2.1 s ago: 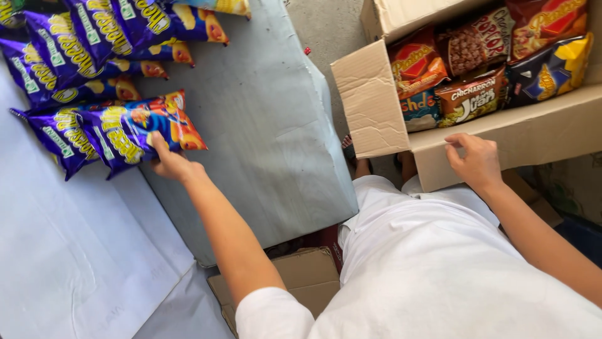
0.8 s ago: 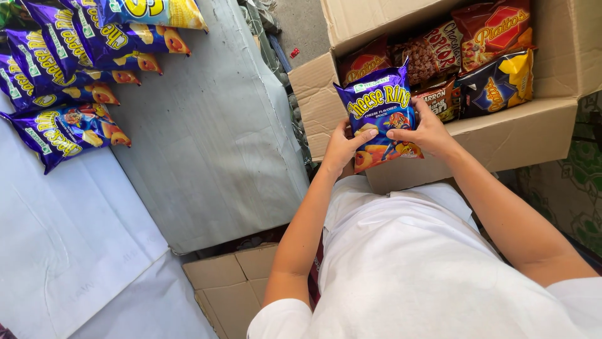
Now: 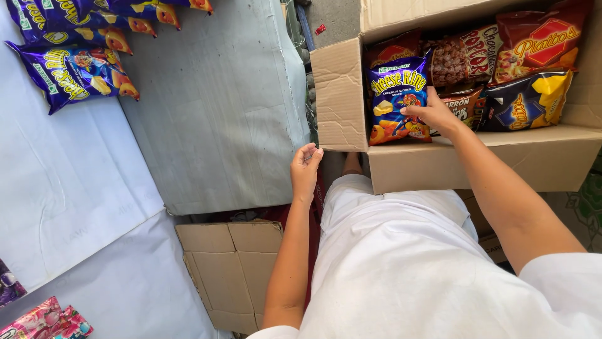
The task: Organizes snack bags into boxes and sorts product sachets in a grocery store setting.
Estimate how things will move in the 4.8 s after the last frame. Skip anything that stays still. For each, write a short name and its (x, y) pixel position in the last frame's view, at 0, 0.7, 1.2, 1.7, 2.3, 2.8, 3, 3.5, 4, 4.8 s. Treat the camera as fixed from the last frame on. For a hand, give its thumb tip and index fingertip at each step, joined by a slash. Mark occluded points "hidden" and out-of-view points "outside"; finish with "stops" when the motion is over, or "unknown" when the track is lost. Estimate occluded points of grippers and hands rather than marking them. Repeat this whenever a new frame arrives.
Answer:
purple Cheese Ring snack bag: (75, 74) (75, 74) (75, 74) (74, 80) (131, 120) (239, 119) (301, 117) (404, 122) (477, 89) (454, 94)
left hand: (319, 151)/(315, 145) (203, 129)/(193, 129) (96, 91)/(87, 113) (81, 81)/(77, 87) (128, 130)/(127, 128) (225, 132)/(223, 125) (285, 129)/(281, 117) (382, 130)/(384, 110) (335, 126)/(338, 122) (305, 116)/(305, 110)
right hand: (402, 111)/(416, 88) (415, 113)/(432, 98) (426, 116)/(444, 107) (421, 123)/(431, 119) (409, 121)/(418, 114) (383, 122)/(393, 105) (363, 140)/(379, 104) (412, 144)/(434, 106) (477, 107)/(511, 77) (458, 104)/(491, 84)

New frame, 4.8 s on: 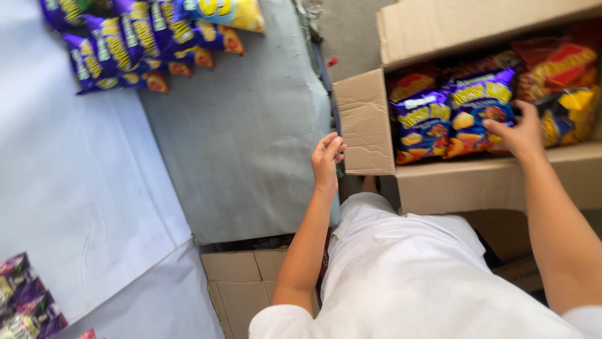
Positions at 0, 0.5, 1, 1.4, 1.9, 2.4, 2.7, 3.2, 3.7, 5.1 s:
yellow and blue Sweet Corn snack bag: (222, 11) (222, 11) (227, 6) outside (373, 64) (461, 143) (489, 146) (549, 95) (528, 97) (528, 97)
brown cardboard box with red label and round stamps: (494, 104) (494, 104) (494, 104) (494, 104) (494, 104) (494, 104) (494, 104) (494, 104) (494, 104) (480, 117)
left hand: (337, 140)/(337, 135) (250, 41)/(219, 52) outside/(192, 5) outside/(206, 1) (348, 69)/(341, 52) (452, 132)/(450, 115) (481, 134)/(477, 115) (359, 138)/(343, 133) (346, 150)/(332, 148) (408, 135)/(378, 113)
right hand: (486, 122)/(517, 102) (483, 152)/(515, 141) (474, 166)/(500, 158) (476, 164)/(506, 157) (475, 150)/(502, 133) (490, 176)/(521, 127) (513, 176)/(532, 138) (582, 111)/outside outside (601, 146)/outside

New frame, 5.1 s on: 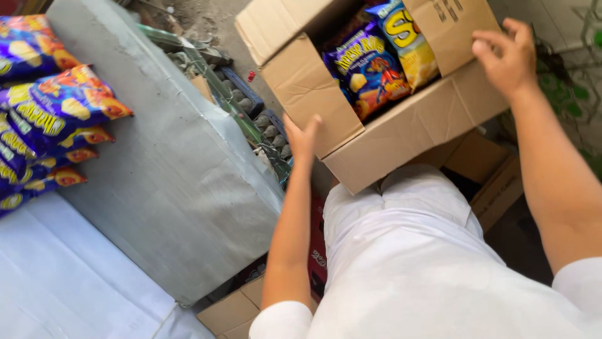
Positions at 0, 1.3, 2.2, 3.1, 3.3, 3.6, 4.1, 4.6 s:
brown cardboard box with red label and round stamps: (381, 71) (350, 70) (409, 77) (391, 62) (381, 47) (352, 77) stops
left hand: (318, 117)/(284, 110) (308, 102)/(303, 78) (350, 159)/(326, 141) (337, 132)/(310, 113) (332, 123)/(305, 101) (333, 162)/(313, 141) (348, 228)/(342, 217) (358, 238)/(351, 231)
right hand: (479, 51)/(481, 37) (421, 72)/(433, 44) (435, 121)/(455, 84) (421, 96)/(439, 58) (421, 88)/(436, 53) (430, 143)/(445, 123) (457, 243)/(455, 241) (466, 268)/(463, 264)

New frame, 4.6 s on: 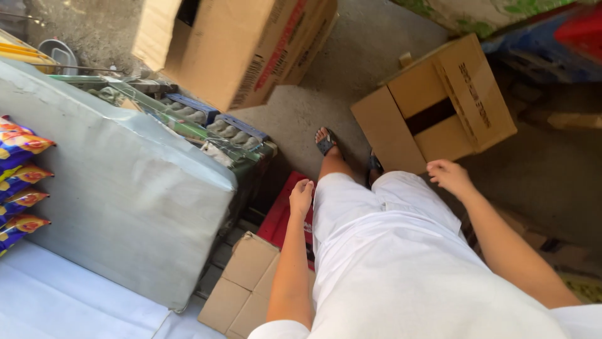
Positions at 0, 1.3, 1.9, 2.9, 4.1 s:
left hand: (312, 181)/(309, 179) (390, 181)/(384, 180) (421, 224)/(411, 222) (503, 283)/(499, 282) outside
right hand: (433, 164)/(431, 163) (524, 206)/(521, 204) (560, 175)/(554, 174) (540, 132)/(537, 127) outside

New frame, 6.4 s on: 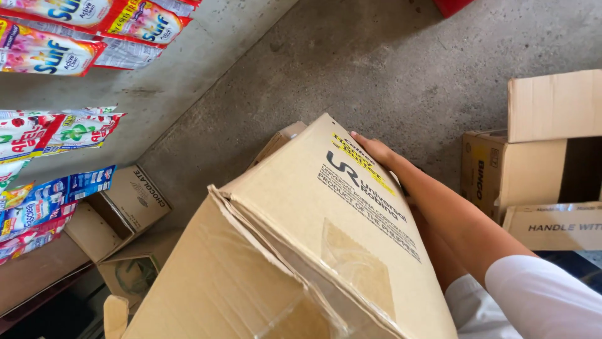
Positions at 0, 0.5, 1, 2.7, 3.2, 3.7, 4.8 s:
Universal Robina Calbee Honey Butter cardboard box: (296, 250) (362, 261) (582, 253) outside outside outside outside
Bingo cardboard box marked Handle With Care: (546, 165) (546, 165) (546, 165) (546, 165) (546, 165) (546, 165) (536, 193)
right hand: (353, 136)/(349, 156) (471, 137)/(448, 149) outside unknown

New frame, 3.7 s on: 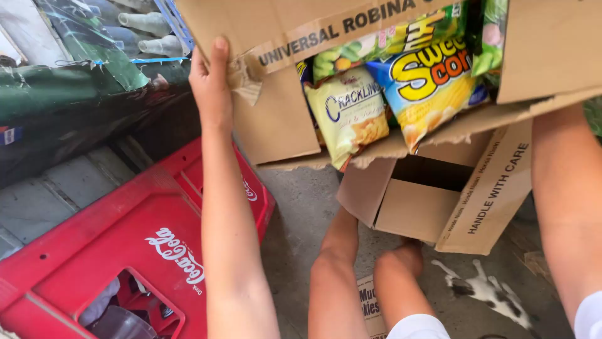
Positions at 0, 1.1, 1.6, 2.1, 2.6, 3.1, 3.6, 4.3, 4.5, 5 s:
Universal Robina Calbee Honey Butter cardboard box: (395, 66) (382, 100) stops
Bingo cardboard box marked Handle With Care: (433, 193) (456, 169) (449, 196) outside outside outside outside outside outside outside
left hand: (218, 45)/(220, 34) (381, 225)/(368, 213) outside outside outside outside outside outside outside outside

